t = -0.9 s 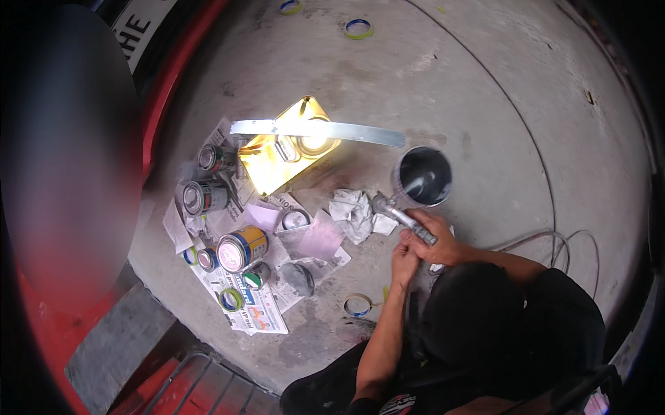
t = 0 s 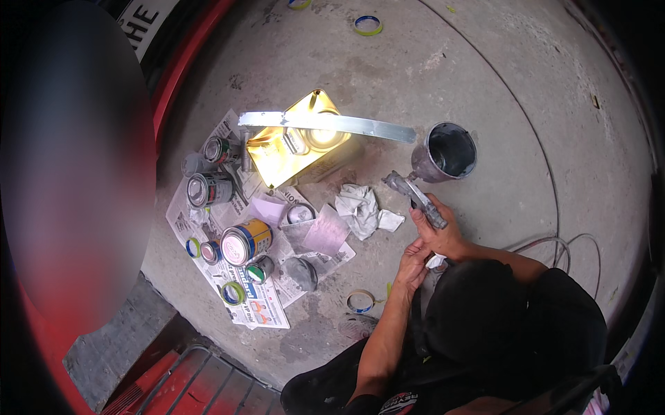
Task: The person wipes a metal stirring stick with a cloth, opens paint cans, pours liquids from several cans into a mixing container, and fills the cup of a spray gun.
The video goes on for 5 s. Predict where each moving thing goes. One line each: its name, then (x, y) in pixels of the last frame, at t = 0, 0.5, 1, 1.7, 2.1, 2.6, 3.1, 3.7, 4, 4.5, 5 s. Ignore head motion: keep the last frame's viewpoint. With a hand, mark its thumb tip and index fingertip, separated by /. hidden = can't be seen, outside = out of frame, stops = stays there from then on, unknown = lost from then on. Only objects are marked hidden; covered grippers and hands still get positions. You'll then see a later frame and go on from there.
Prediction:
spray gun with metal cup: (426, 182) (437, 177) (420, 183) (424, 181) (423, 182) (421, 184) (421, 185) (432, 185) (421, 202) (412, 217) (421, 203)
left hand: (430, 242)/(435, 234) (437, 239)/(440, 230) (435, 239)/(439, 229) (431, 244)/(434, 236) (430, 243)/(434, 237) (430, 244)/(433, 236) (430, 244)/(433, 235) (436, 242)/(442, 234) (405, 232)/(409, 230) (366, 228)/(379, 239) (327, 203)/(318, 204)
right hand: (411, 213)/(416, 207) (419, 208)/(420, 206) (410, 214)/(411, 209) (409, 214)/(414, 203) (407, 214)/(414, 203) (407, 217)/(412, 206) (405, 217)/(412, 207) (417, 218)/(418, 200) (412, 235)/(413, 211) (409, 248)/(406, 225) (413, 233)/(412, 214)

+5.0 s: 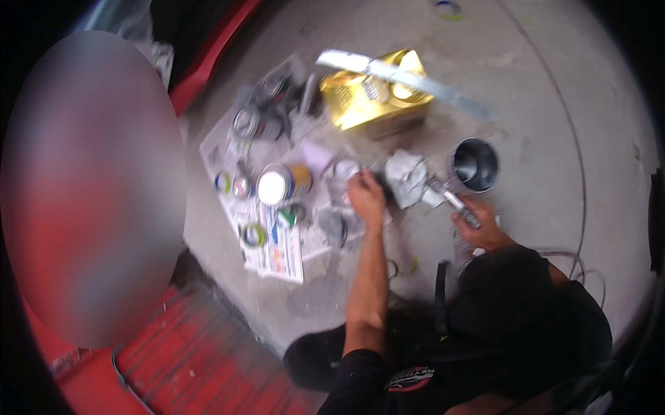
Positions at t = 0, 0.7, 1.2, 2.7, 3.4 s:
spray gun with metal cup: (462, 189) (419, 192) (429, 188) (430, 206) (427, 209)
round metal spray cup lid: (346, 169) (344, 175) (382, 179) (416, 181) (424, 178)
left hand: (369, 172)/(360, 173) (349, 173)/(327, 164) (394, 203)/(375, 177) (343, 381)/(316, 339) (343, 377)/(360, 348)
right hand: (450, 217)/(452, 198) (425, 227)/(429, 211) (434, 221)/(437, 205) (435, 242)/(434, 227) (435, 238)/(436, 222)

